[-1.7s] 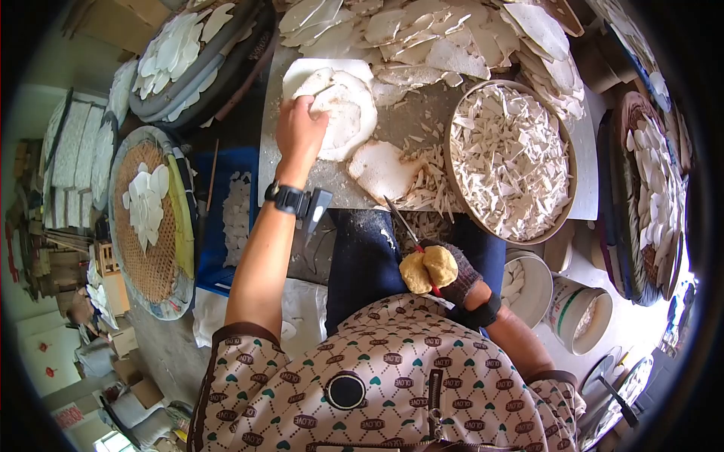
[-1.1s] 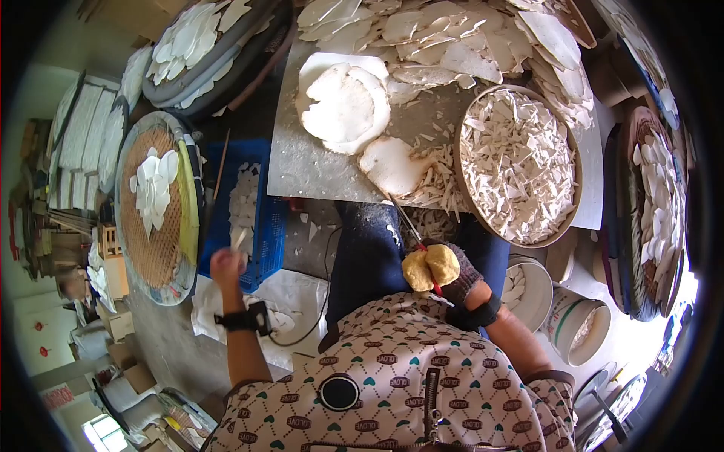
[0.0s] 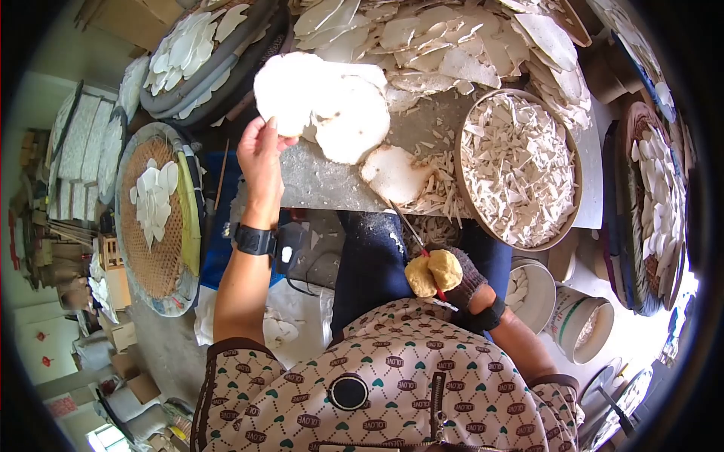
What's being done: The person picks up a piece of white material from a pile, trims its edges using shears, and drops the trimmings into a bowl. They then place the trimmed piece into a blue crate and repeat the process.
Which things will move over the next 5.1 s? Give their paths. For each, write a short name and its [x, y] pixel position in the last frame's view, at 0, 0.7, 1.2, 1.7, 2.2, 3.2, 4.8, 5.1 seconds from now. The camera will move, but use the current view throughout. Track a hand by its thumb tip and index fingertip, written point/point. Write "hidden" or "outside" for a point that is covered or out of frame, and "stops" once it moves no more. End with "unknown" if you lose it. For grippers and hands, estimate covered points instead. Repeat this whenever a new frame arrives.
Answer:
shears with yellow padded handles: [425, 254] [420, 232] [421, 235] [430, 244] [401, 217] [399, 247] [437, 221] [441, 228]
large round white slice: [296, 93] [408, 165] [397, 169] [341, 105] [353, 148] [236, 327] hidden hidden
small white cut piece: hidden hidden hidden hidden [391, 148] [431, 151] [406, 197] [410, 180]
left hand: [274, 121]/[280, 116] [377, 185]/[362, 156] [369, 173]/[364, 151] [318, 124]/[320, 115] [359, 180]/[334, 158] [240, 279]/[236, 272] [399, 199]/[394, 179] [405, 179]/[395, 158]
right hand: [419, 283]/[421, 264] [416, 263]/[405, 248] [423, 261]/[410, 246] [435, 262]/[423, 253] [409, 239]/[396, 224] [405, 271]/[396, 261] [424, 245]/[414, 234] [430, 252]/[421, 245]

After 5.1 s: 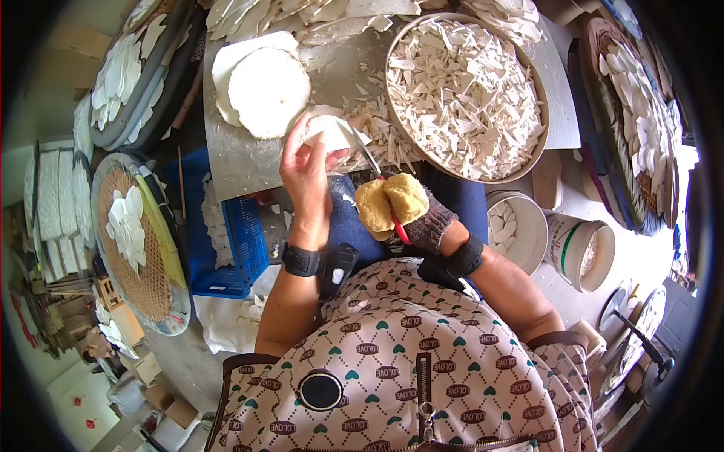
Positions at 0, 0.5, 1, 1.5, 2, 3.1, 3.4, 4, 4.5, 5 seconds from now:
shears with yellow padded handles: [381, 179] [385, 182] [392, 182] [395, 183] [394, 182] [370, 232] [376, 225] [379, 162] [373, 188] [372, 201]
small white cut piece: [331, 136] [341, 141] [354, 136] [352, 147] [352, 148] hidden hidden hidden hidden hidden
white slice with brown edge: [326, 115] [326, 115] [326, 115] [326, 115] [326, 115] [325, 133] [315, 128] [226, 145] [257, 169] [264, 151]
left hand: [324, 136]/[312, 116] [334, 137]/[329, 120] [344, 131]/[338, 120] [350, 142]/[338, 129] [348, 142]/[343, 127] [326, 154]/[289, 126] [289, 133]/[287, 126] [207, 174]/[202, 153] [236, 186]/[234, 182] [240, 172]/[242, 161]
right hand: [375, 208]/[364, 202] [379, 203]/[370, 209] [386, 199]/[376, 206] [385, 220]/[374, 204] [382, 214]/[374, 207] [376, 261]/[365, 239] [379, 252]/[367, 233] [381, 184]/[366, 169] [371, 225]/[366, 205] [375, 231]/[366, 212]

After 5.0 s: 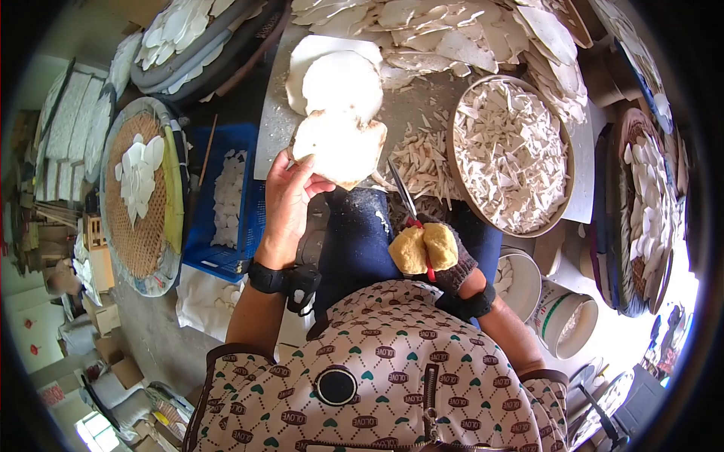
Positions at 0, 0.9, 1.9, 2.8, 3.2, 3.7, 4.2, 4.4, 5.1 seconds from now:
shears with yellow padded handles: [415, 223] [423, 219] [421, 217] [418, 211] [418, 212] [418, 202] [422, 206] [429, 201] [423, 201]
white slice with brown edge: [338, 147] [345, 138] [372, 166] [380, 155] [375, 159] [375, 135] [383, 139] [371, 137] [377, 161]
left hand: [313, 157]/[314, 148] [335, 154]/[324, 139] [351, 165]/[343, 142] [375, 158]/[364, 127] [373, 158]/[366, 131] [379, 149]/[385, 142] [370, 142]/[370, 132] [365, 147]/[356, 129] [370, 161]/[352, 140]
right hand: [411, 251]/[407, 231] [420, 247]/[406, 237] [411, 246]/[403, 235] [412, 240]/[401, 226] [408, 242]/[400, 228] [427, 226]/[413, 213] [416, 234]/[408, 224] [417, 224]/[409, 215] [414, 226]/[406, 220]

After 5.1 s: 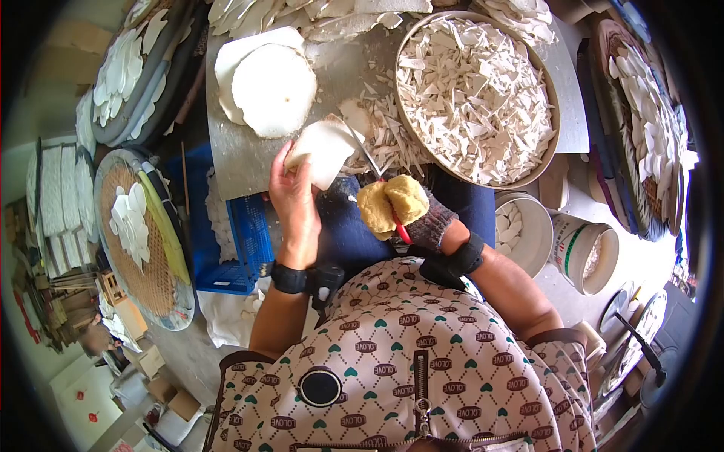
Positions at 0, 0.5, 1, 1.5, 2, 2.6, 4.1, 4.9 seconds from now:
shears with yellow padded handles: [381, 181] [379, 187] [381, 190] [381, 190] [382, 185] [380, 183] [371, 191] [382, 194]
white slice with brown edge: [320, 153] [314, 149] [322, 159] [326, 165] [328, 152] [331, 154] [300, 129] [313, 164]
left hand: [311, 156]/[289, 138] [316, 156]/[298, 136] [321, 163]/[304, 139] [323, 167]/[315, 139] [319, 160]/[297, 130] [319, 152]/[308, 128] [309, 150]/[316, 147] [302, 165]/[295, 145]
right hand: [377, 211]/[369, 205] [371, 218]/[370, 217] [375, 210]/[369, 217] [376, 217]/[370, 216] [379, 206]/[370, 206] [373, 213]/[366, 212] [377, 221]/[362, 213] [376, 231]/[369, 219]

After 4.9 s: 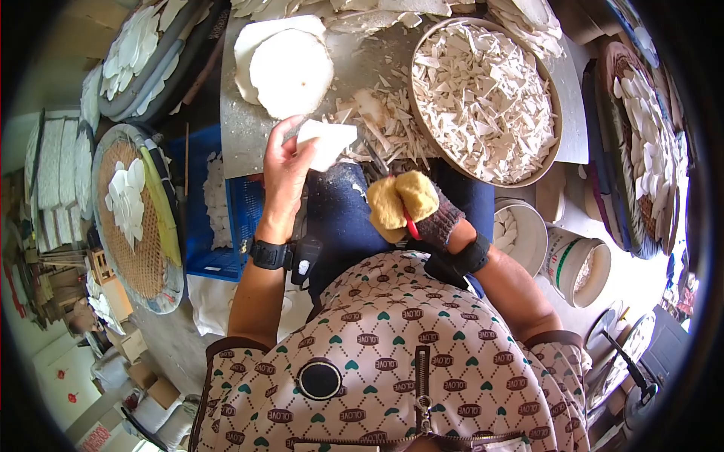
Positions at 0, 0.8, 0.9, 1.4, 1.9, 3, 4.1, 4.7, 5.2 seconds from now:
shears with yellow padded handles: [390, 179] [395, 216] [394, 215] [387, 217] [395, 211] [419, 186] [403, 177] [396, 191] [397, 163]
white slice with brown edge: [326, 144] hidden hidden hidden [296, 35] hidden hidden hidden hidden
brown-edged offcut: [371, 107] [369, 115] [371, 111] [233, 238] hidden hidden hidden hidden hidden
long narrow white slice: hidden hidden hidden hidden hidden outside [336, 128] [319, 113] [345, 129]
left hand: [315, 143]/[310, 124] [346, 108]/[366, 97] [348, 107]/[359, 96] [229, 244]/[224, 238] [302, 42]/[300, 19] [364, 15]/[371, 13] [327, 132]/[306, 116] [318, 124]/[299, 110] [335, 139]/[327, 120]
right hand: [382, 215]/[376, 203] [396, 250]/[385, 230] [396, 249]/[386, 231] [393, 242]/[378, 229] [396, 234]/[386, 223] [418, 205]/[407, 203] [395, 214]/[386, 196] [396, 210]/[385, 208] [389, 194]/[381, 182]

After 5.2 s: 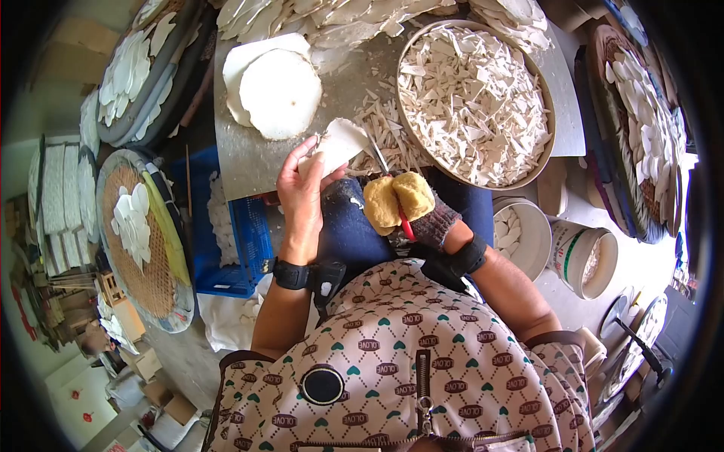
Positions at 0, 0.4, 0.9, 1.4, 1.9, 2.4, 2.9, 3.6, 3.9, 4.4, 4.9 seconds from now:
shears with yellow padded handles: [389, 177] [388, 182] [390, 183] [387, 185] [383, 193] [385, 192] [376, 195] [389, 178] [383, 179] [362, 201] [372, 199]
long narrow white slice: [335, 147] [334, 148] [340, 156] [330, 151] [332, 142] [340, 149] [307, 122] [329, 145] [338, 172] [298, 176] [247, 62]
left hand: [326, 158]/[318, 140] [321, 152]/[320, 138] [327, 154]/[331, 142] [324, 146]/[304, 123] [328, 138]/[309, 115] [338, 144]/[325, 119] [309, 139]/[313, 131] [320, 155]/[315, 141] [325, 176]/[321, 157] [283, 182]/[279, 167] [256, 68]/[249, 42]
right hand: [383, 208]/[375, 197] [378, 214]/[378, 210] [381, 212]/[376, 208] [383, 213]/[374, 206] [378, 223]/[366, 215] [378, 227]/[372, 215] [395, 211]/[375, 204] [385, 200]/[374, 197] [373, 209]/[364, 200] [361, 225]/[358, 224] [373, 230]/[368, 219]

